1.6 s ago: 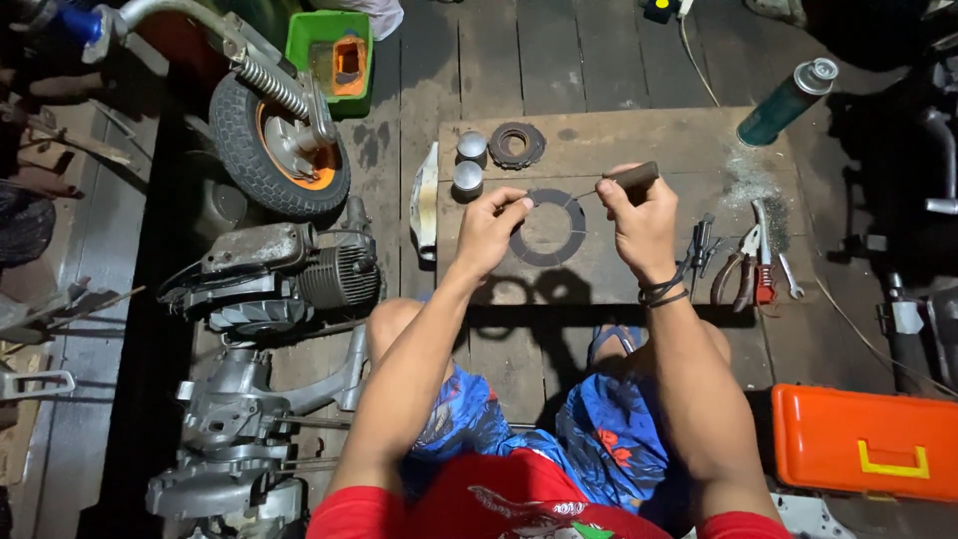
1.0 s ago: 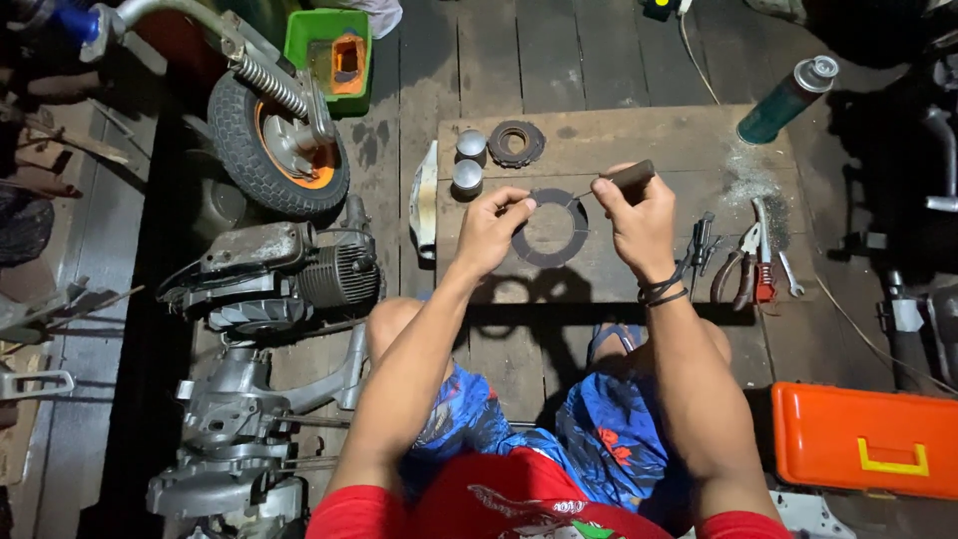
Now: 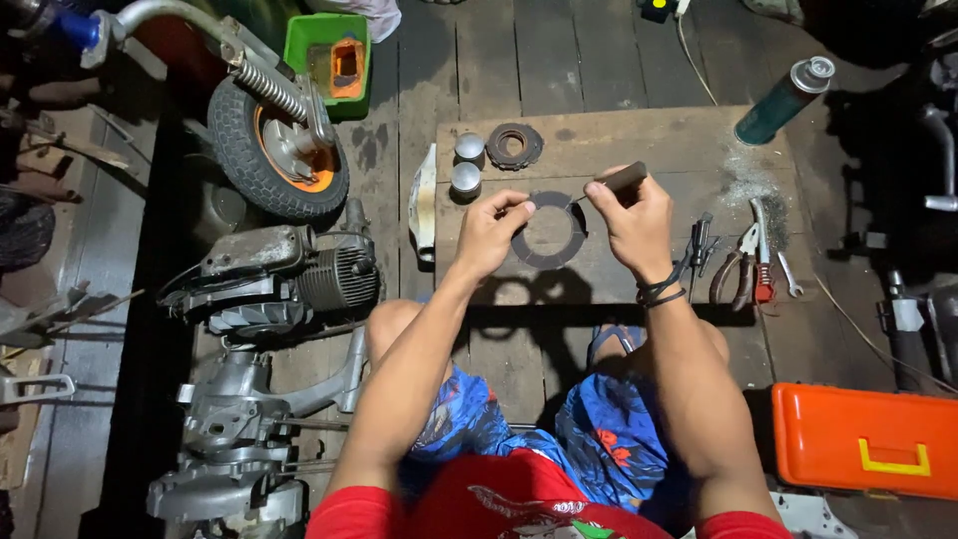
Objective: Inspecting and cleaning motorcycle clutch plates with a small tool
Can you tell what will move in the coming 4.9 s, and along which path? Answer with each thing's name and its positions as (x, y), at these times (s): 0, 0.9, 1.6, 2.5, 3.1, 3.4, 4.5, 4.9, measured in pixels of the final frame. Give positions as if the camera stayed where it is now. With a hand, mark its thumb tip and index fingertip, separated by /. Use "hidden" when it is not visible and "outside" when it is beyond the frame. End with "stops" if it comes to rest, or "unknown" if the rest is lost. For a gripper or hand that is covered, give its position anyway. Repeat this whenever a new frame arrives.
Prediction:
small pick tool with brown handle: (618, 180) (619, 180) (609, 184) (617, 188) (618, 188) (619, 188) (610, 192) (600, 194)
right hand: (590, 186)/(602, 178) (593, 185)/(604, 179) (582, 194)/(594, 184) (591, 192)/(597, 184) (589, 192)/(597, 185) (589, 193)/(597, 186) (580, 196)/(589, 187) (569, 203)/(580, 190)

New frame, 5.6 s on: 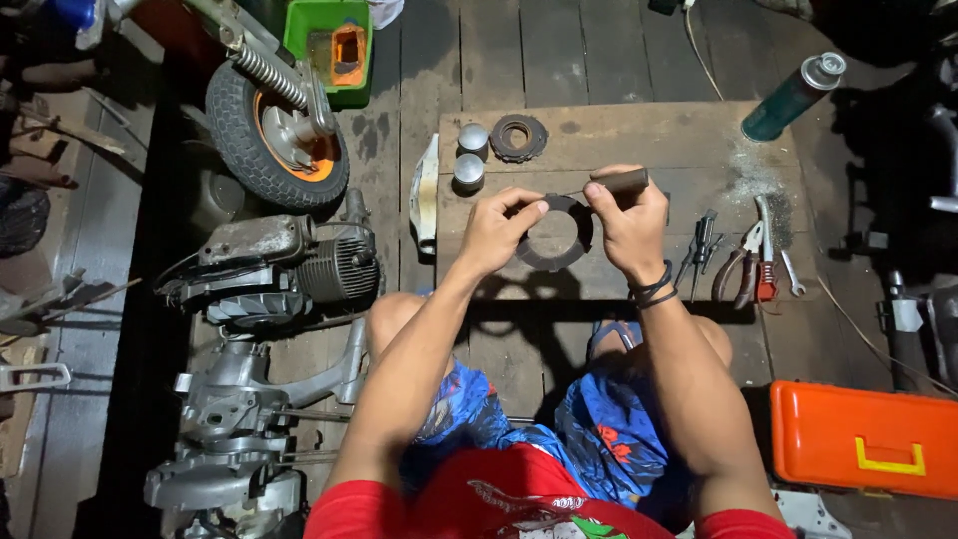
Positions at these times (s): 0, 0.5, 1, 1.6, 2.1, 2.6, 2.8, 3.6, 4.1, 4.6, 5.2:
dark ring-shaped clutch plate: (554, 232) (554, 232) (554, 234) (554, 233) (554, 233) (555, 233) (554, 233) (556, 230) (553, 200) (556, 191) (560, 188)
small pick tool with brown handle: (618, 181) (613, 183) (605, 186) (612, 185) (610, 186) (606, 187) (612, 184) (608, 187) (657, 164) (605, 194) (600, 193)
left hand: (545, 210)/(547, 205) (545, 210)/(548, 204) (546, 211)/(549, 205) (544, 210)/(549, 204) (545, 209)/(548, 204) (546, 211)/(549, 205) (546, 211)/(549, 205) (549, 210)/(549, 204) (524, 184)/(529, 179) (529, 183)/(529, 175) (539, 193)/(535, 177)
right hand: (589, 184)/(596, 176) (582, 188)/(591, 177) (575, 195)/(585, 180) (582, 191)/(591, 177) (579, 192)/(589, 178) (574, 194)/(584, 180) (581, 190)/(590, 177) (581, 196)/(588, 180) (653, 159)/(652, 137) (589, 188)/(602, 173) (582, 186)/(593, 174)

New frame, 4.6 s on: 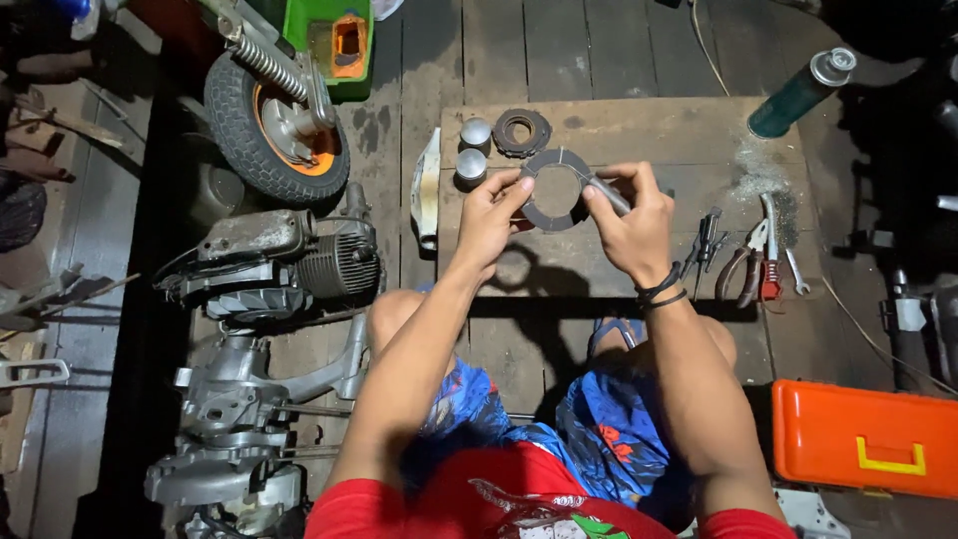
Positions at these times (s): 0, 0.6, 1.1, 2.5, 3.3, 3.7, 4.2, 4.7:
left hand: (530, 181)/(530, 174) (540, 191)/(536, 176) stops
right hand: (590, 187)/(604, 172) (583, 185)/(594, 173) (578, 187)/(590, 174) (580, 184)/(592, 171) (573, 192)/(582, 177) (574, 192)/(583, 177) (577, 188)/(586, 173) (581, 187)/(591, 173)

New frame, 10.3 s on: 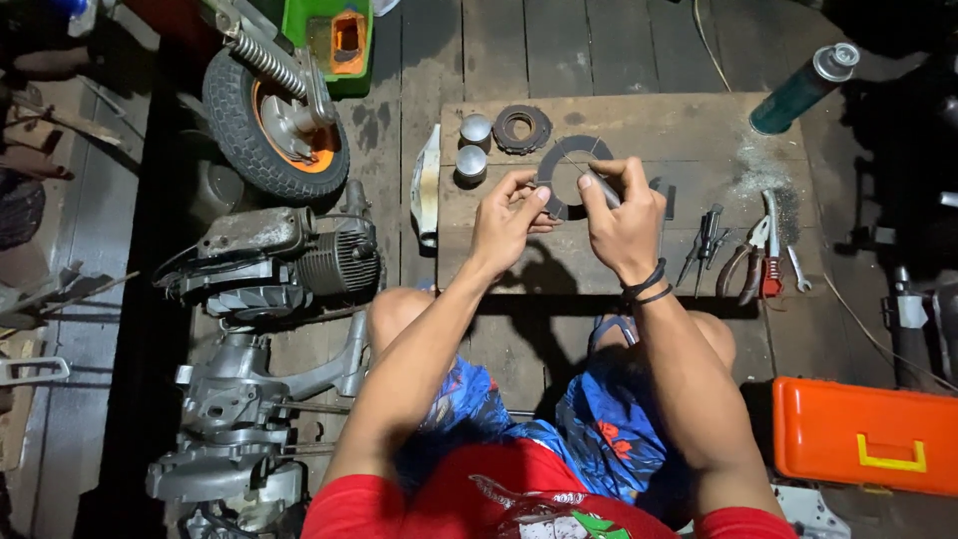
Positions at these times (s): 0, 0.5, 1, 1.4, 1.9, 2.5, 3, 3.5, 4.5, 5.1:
small pick tool with brown handle: (603, 186) (603, 188) (604, 185) (604, 186) (605, 186) (607, 186) (601, 192) (600, 193) (602, 191) (651, 170)
right hand: (588, 178)/(593, 167) (588, 177)/(593, 167) (588, 176)/(592, 167) (588, 176)/(592, 167) (588, 177)/(592, 168) (590, 175)/(594, 166) (584, 181)/(587, 172) (582, 184)/(584, 174) (587, 183)/(590, 171) (631, 163)/(637, 152)

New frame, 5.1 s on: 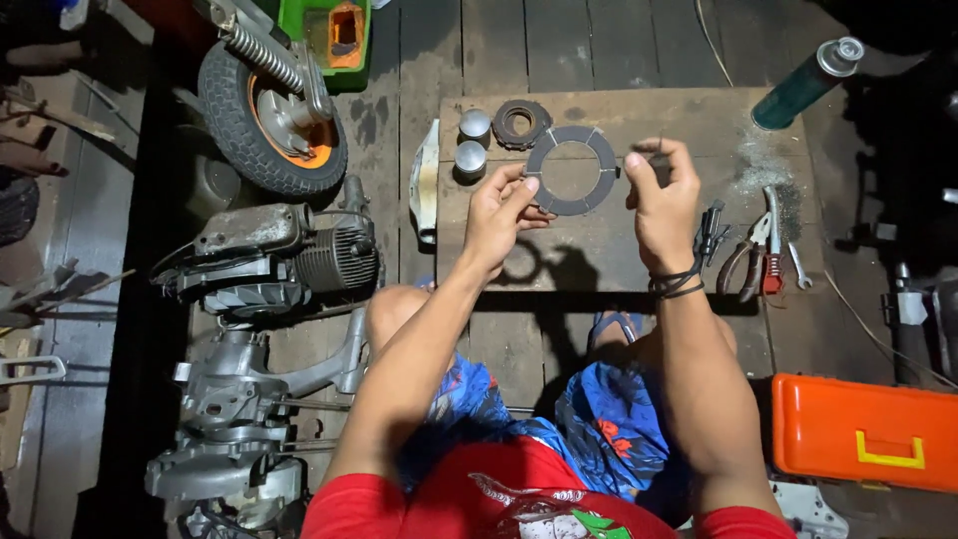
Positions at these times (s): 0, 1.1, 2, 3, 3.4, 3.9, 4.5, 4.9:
dark ring-shaped clutch plate: (572, 171) (565, 201) (596, 168) (551, 186) (559, 210) (574, 238) (621, 254) (629, 241)
small pick tool with brown handle: (653, 165) (631, 187) (671, 165) (636, 172) (676, 188) (712, 259) (739, 265) hidden
left hand: (530, 181)/(533, 170) (539, 179)/(533, 171) (534, 180)/(526, 175) (522, 177)/(526, 172) (546, 192)/(549, 189) (571, 224)/(572, 221) (618, 246)/(615, 238) (621, 234)/(617, 224)
right hand: (632, 158)/(639, 147) (601, 185)/(606, 192) (639, 158)/(638, 166) (630, 180)/(619, 160) (662, 205)/(674, 187) (698, 271)/(714, 273) (729, 276)/(746, 267) (722, 273)/(735, 267)

